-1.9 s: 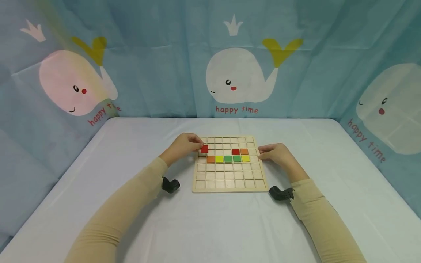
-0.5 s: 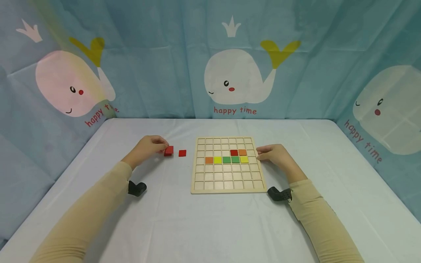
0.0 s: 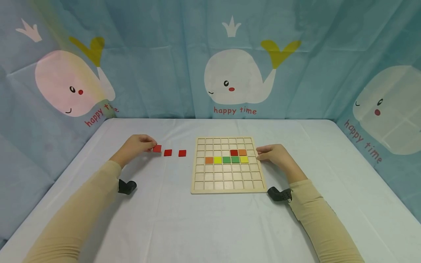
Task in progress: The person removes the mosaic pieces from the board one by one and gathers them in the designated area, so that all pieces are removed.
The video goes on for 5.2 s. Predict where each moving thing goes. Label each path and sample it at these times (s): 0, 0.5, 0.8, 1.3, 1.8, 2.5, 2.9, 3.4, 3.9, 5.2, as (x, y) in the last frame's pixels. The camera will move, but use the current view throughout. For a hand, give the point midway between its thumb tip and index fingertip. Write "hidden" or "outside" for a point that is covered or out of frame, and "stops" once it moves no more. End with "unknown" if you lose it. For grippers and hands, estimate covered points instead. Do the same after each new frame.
left hand: (151, 145) (146, 145) (146, 146) (147, 148) (146, 149) (145, 150) (148, 143) (167, 140) (188, 142) (228, 146)

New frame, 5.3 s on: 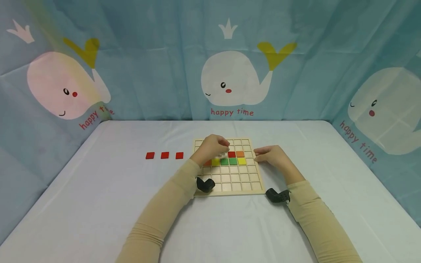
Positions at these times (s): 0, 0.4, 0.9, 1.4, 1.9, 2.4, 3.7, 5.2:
red square mosaic tile: (232, 154) (232, 154) (232, 154) (232, 154) (232, 154) (233, 154) (223, 151) (181, 149)
left hand: (226, 148) (227, 150) (228, 151) (228, 152) (229, 152) (230, 152) (218, 149) (175, 147)

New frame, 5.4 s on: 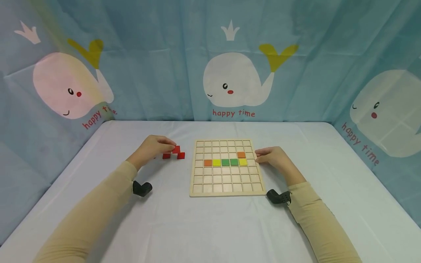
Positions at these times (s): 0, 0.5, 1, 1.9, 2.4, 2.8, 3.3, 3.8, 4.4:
red square mosaic tile: (176, 149) (159, 147) (146, 147) (137, 150) (137, 153) stops
left hand: (170, 146) (153, 143) (140, 142) (129, 145) (129, 148) (130, 150) (130, 150) (130, 151) (129, 147)

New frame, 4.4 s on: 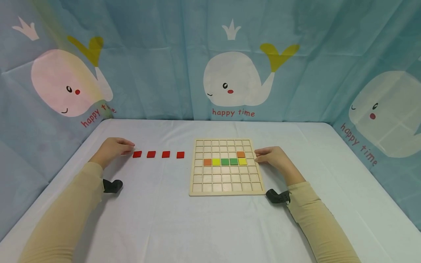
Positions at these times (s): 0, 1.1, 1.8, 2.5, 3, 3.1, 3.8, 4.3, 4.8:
left hand: (128, 146) (184, 135) (212, 140) (232, 146) (237, 151) stops

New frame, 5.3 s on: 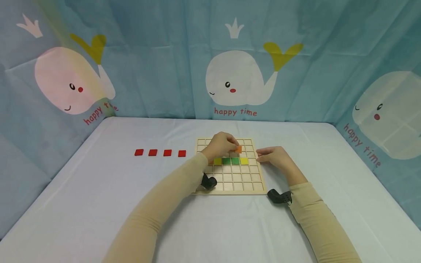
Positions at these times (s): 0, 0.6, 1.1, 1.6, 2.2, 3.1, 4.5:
orange square mosaic tile: (237, 150) (220, 148) (210, 150) (194, 149) (172, 147) (148, 146) (123, 151)
left hand: (235, 148) (217, 147) (206, 148) (190, 146) (167, 143) (142, 142) (116, 147)

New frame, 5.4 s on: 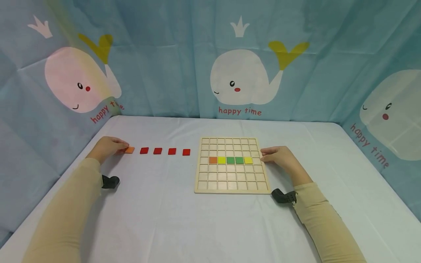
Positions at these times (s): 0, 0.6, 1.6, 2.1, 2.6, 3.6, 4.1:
left hand: (121, 145) (144, 135) (191, 144) (203, 150) (208, 156) (208, 159) (209, 159)

